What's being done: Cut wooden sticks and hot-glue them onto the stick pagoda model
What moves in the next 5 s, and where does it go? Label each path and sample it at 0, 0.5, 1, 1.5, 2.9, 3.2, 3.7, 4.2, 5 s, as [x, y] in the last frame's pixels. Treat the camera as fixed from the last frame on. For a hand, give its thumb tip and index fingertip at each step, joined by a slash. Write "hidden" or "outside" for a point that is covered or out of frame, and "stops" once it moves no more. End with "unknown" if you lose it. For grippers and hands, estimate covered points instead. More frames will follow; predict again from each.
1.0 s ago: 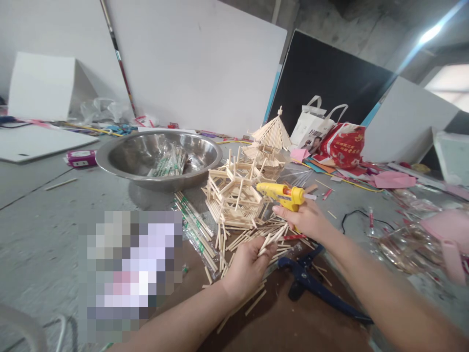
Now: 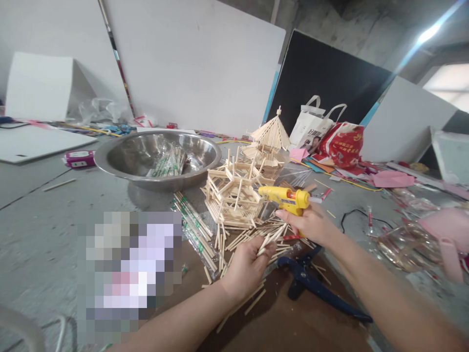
yellow hot glue gun: [287, 198] [291, 202] [295, 204] [298, 208] hidden hidden hidden [311, 204] [311, 204]
bunch of short wooden sticks: [269, 242] [269, 241] [263, 243] [264, 244] [245, 224] [241, 225] [254, 238] stops
short wooden stick: hidden hidden hidden hidden [259, 212] [259, 211] [276, 195] [258, 192] [257, 192]
left hand: [275, 246]/[268, 263] [275, 245]/[270, 262] [267, 245]/[263, 262] [266, 247]/[261, 263] [258, 226]/[260, 234] [260, 224]/[255, 233] [267, 235]/[271, 245] [267, 238]/[269, 252] [268, 238]/[269, 253]
right hand: [280, 212]/[281, 217] [283, 216]/[283, 221] [286, 221]/[298, 235] [289, 224]/[309, 243] unknown

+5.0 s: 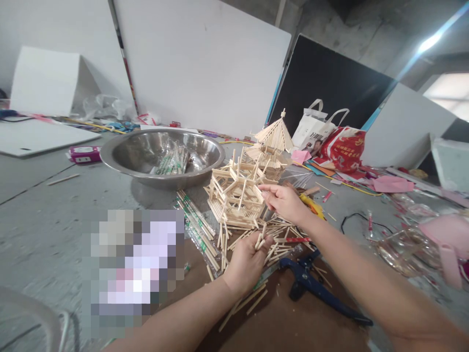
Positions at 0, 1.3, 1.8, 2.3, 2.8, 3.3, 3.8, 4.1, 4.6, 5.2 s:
yellow hot glue gun: [311, 203] [311, 203] [311, 203] [311, 203] [311, 203] [311, 203] [311, 203] [311, 203] [313, 205] [338, 184]
bunch of short wooden sticks: [260, 239] [261, 239] [261, 238] [249, 232] [243, 225] [226, 216] [208, 207] [248, 223] [267, 244] [266, 245]
left hand: [271, 238]/[272, 253] [272, 239]/[270, 254] [272, 238]/[268, 255] [262, 229]/[266, 236] [253, 224]/[260, 223] [234, 209]/[241, 210] [215, 196]/[223, 197] [261, 219]/[265, 223] [281, 245]/[279, 271] [279, 247]/[276, 269]
right hand: [263, 194]/[256, 189] [262, 194]/[255, 189] [265, 203]/[266, 193] [282, 197]/[277, 192] [277, 191]/[272, 181] [276, 195]/[273, 193] [278, 200]/[275, 197] [311, 199]/[309, 199] [314, 212]/[316, 213] [328, 197]/[326, 195]

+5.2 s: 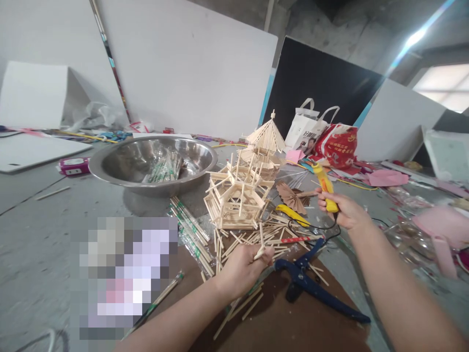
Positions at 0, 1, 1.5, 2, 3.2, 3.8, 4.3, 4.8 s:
yellow hot glue gun: [324, 184] [285, 198] [282, 197] [282, 198] [288, 202] [294, 206] [299, 210] [303, 213]
right hand: [321, 196]/[319, 194] [281, 208]/[288, 220] [278, 208]/[283, 217] [279, 209]/[285, 218] [282, 213]/[295, 229] [288, 218]/[294, 229] [291, 222]/[300, 236] [295, 226]/[311, 244]

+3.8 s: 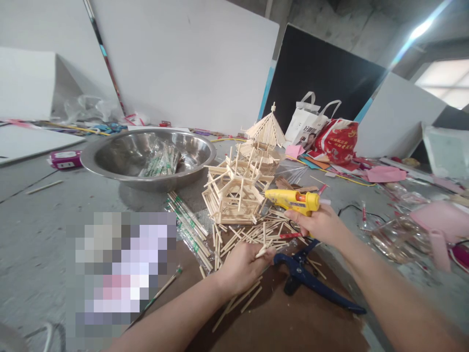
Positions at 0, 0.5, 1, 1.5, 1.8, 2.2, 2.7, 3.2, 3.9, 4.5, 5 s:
yellow hot glue gun: [295, 200] [300, 204] [304, 207] [304, 208] [304, 208] [319, 188] [307, 200] stops
short wooden stick: [264, 235] [264, 235] [264, 234] [264, 234] [264, 235] [264, 234] [260, 228] [279, 210] [260, 193] stops
right hand: [287, 213]/[293, 224] [290, 217]/[299, 231] [294, 221]/[310, 239] [295, 221]/[311, 240] [294, 223]/[310, 241] [312, 188]/[309, 197] [298, 196]/[300, 203] [277, 214]/[275, 220] [268, 199]/[260, 191] stops

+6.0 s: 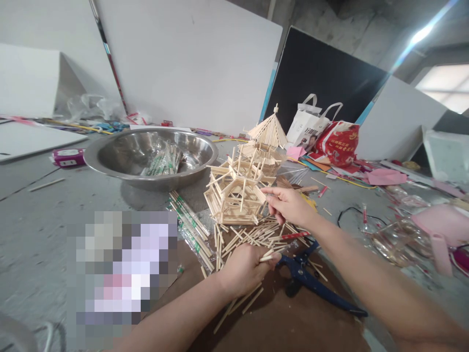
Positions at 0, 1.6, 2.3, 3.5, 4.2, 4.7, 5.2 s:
yellow hot glue gun: [311, 202] [311, 202] [311, 202] [311, 202] [311, 202] [304, 200] [322, 193]
bunch of short wooden sticks: [268, 256] [228, 237] [222, 228] [257, 236] [252, 235] stops
left hand: [277, 255]/[272, 274] [240, 227]/[245, 219] [231, 220]/[232, 208] [274, 237]/[275, 244] [273, 237]/[267, 250] stops
right hand: [266, 199]/[258, 191] [272, 202]/[265, 185] [275, 213]/[268, 196] [266, 226]/[265, 227] [285, 205]/[278, 207] [303, 205]/[308, 207] [321, 190]/[320, 197]

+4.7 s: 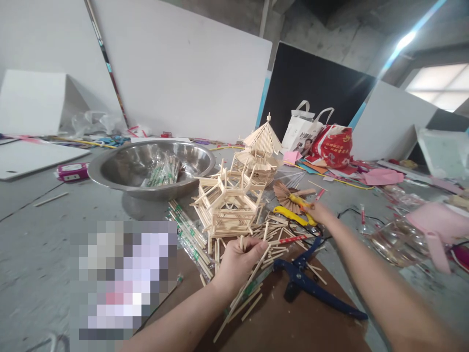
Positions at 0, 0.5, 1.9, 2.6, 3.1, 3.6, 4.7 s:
yellow hot glue gun: [302, 204] [318, 197] [278, 201] [279, 201] [279, 201] hidden [294, 214]
bunch of short wooden sticks: [248, 242] [248, 243] [253, 248] stops
right hand: [302, 209]/[307, 211] [317, 194]/[317, 200] [271, 216]/[278, 225] stops

